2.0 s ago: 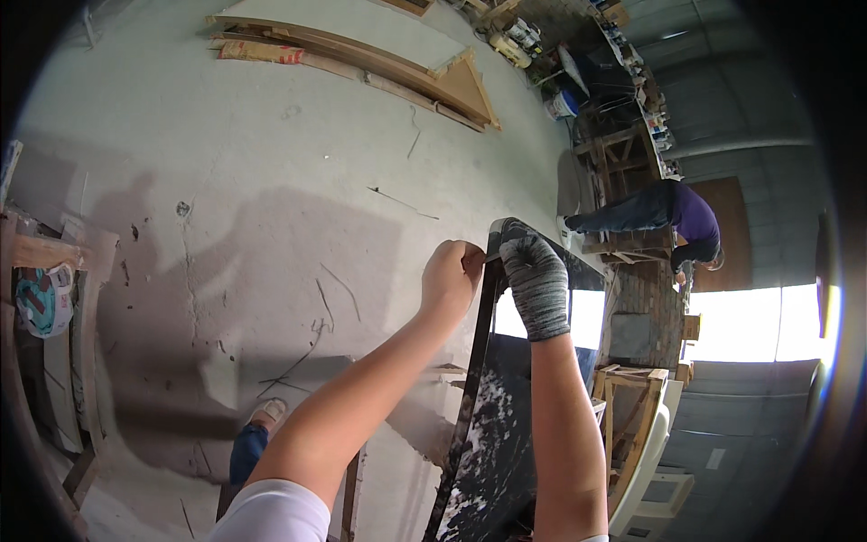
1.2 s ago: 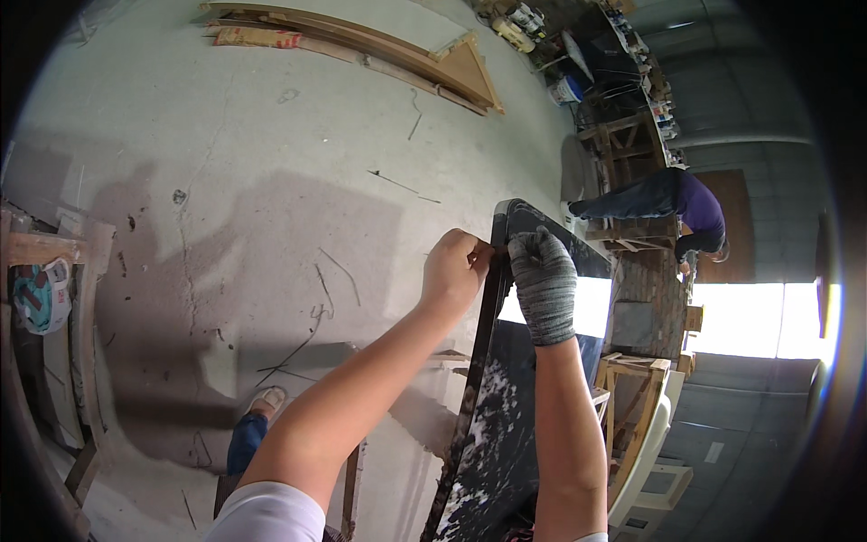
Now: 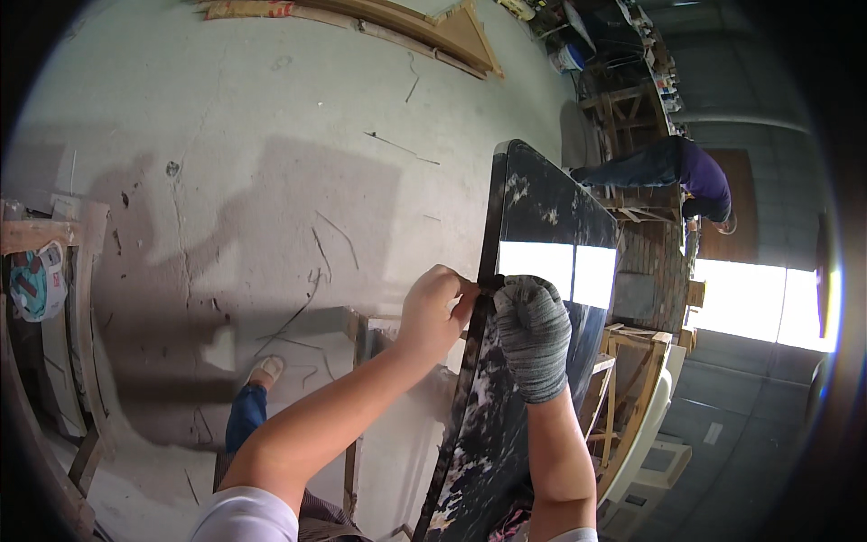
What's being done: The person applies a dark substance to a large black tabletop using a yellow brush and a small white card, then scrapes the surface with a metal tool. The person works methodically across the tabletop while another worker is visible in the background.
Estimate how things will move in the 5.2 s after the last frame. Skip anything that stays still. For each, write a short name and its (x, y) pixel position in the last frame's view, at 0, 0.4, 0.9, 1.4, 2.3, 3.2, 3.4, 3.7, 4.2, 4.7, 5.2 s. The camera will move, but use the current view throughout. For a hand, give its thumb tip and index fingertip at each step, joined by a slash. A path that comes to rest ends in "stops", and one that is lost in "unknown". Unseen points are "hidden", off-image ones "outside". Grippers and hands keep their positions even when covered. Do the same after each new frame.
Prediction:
thin metal scraper blade: (485, 289) (477, 327) (469, 364) (459, 404) (441, 466) (427, 512) (425, 518) (422, 525) (419, 535) (420, 534) (418, 541)
left hand: (467, 295)/(468, 293) (463, 330)/(458, 331) (455, 365)/(449, 367) (447, 406)/(444, 406) (431, 465)/(430, 465) (417, 509)/(415, 509) (414, 515)/(413, 514) (412, 522)/(411, 522) (410, 529)/(409, 531) (409, 526)/(408, 529) (407, 533)/(406, 536)
right hand: (502, 299)/(507, 290) (496, 337)/(503, 331) (487, 373)/(490, 367) (473, 418)/(478, 416) (456, 479)/(457, 478) (439, 520)/(439, 521) (435, 527)/(436, 529) (431, 535)/(433, 538) outside (432, 541)/outside outside

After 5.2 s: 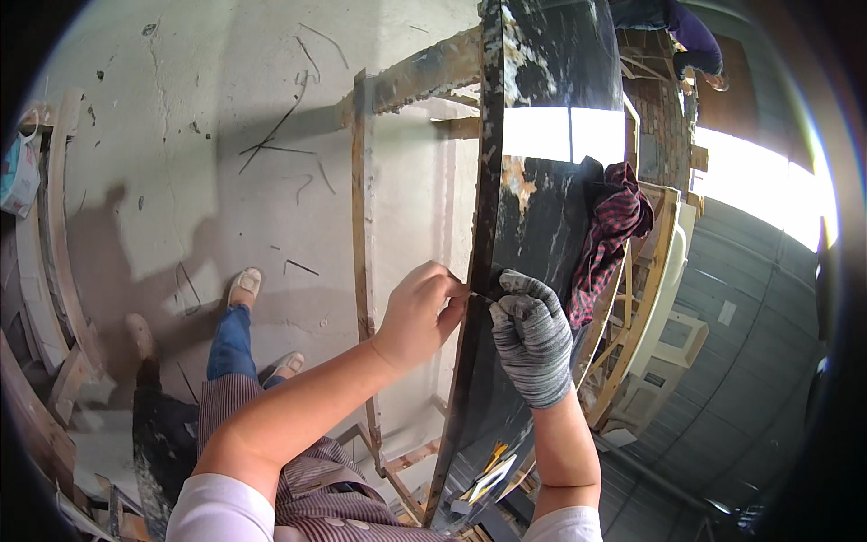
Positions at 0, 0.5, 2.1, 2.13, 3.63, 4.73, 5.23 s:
thin metal scraper blade: (480, 297) (470, 341) (454, 428) (453, 429) (445, 468) (442, 484) (438, 494)
left hand: (456, 296)/(457, 292) (450, 336)/(451, 337) (439, 420)/(441, 424) (439, 422)/(441, 425) (432, 460)/(432, 466) (430, 476)/(433, 483) (430, 487)/(427, 490)
right hand: (500, 307)/(505, 305) (490, 354)/(493, 354) (468, 438)/(473, 443) (467, 439)/(473, 444) (456, 476)/(457, 480) (455, 490)/(455, 492) (449, 500)/(451, 503)

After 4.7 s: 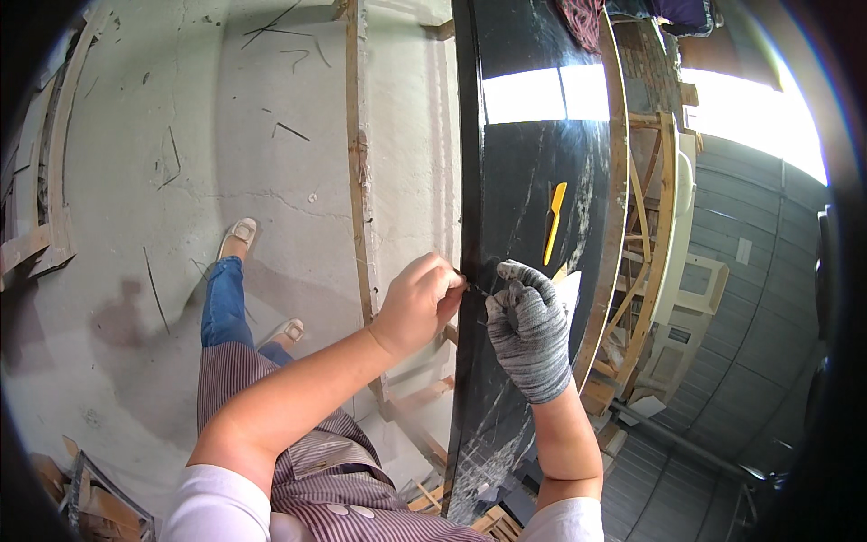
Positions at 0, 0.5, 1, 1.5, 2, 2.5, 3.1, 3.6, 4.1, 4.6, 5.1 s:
thin metal scraper blade: (475, 287) (471, 326) (467, 353) (463, 377) (460, 403) (461, 443) (456, 500) (307, 491) (86, 462) hidden hidden
left hand: (452, 289)/(458, 283) (455, 328)/(449, 321) (447, 351)/(452, 348) (446, 375)/(445, 374) (445, 400)/(444, 399) (386, 408)/(396, 403) (425, 528)/(425, 511) (281, 519)/(275, 496) (75, 441)/(96, 437) (19, 379)/(23, 377) unknown
right hand: (501, 300)/(503, 290) (493, 336)/(498, 331) (489, 365)/(492, 362) (487, 387)/(487, 386) (476, 413)/(480, 415) (482, 449)/(488, 448) (487, 499)/(487, 472) (366, 478)/(374, 457) (88, 494)/(67, 481) (84, 422)/(63, 391) (128, 395)/(103, 370)

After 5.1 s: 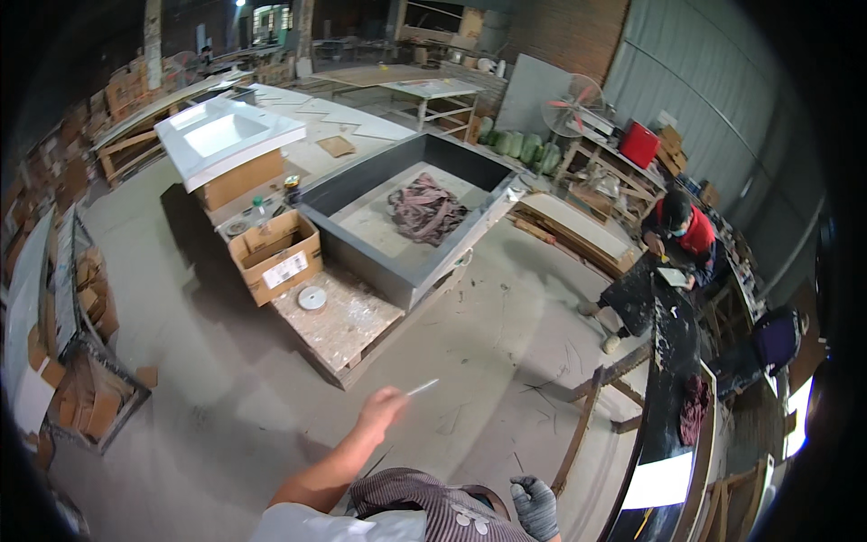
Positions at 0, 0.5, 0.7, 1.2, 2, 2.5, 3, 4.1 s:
thin metal scraper blade: (421, 389) (520, 393) (525, 364) (497, 289) (410, 187) hidden hidden hidden
left hand: (402, 395)/(403, 399) (491, 387)/(489, 392) (499, 361)/(501, 366) (485, 303)/(481, 306) (402, 204)/(400, 207) (405, 195)/(402, 195) (433, 199)/(431, 196) (432, 204)/(430, 205)
right hand: (517, 490)/(516, 477) (537, 398)/(542, 382) (542, 367)/(544, 355) (511, 283)/(507, 276) (425, 193)/(430, 188) (421, 200)/(421, 204) (440, 206)/(434, 200) (429, 210)/(429, 211)

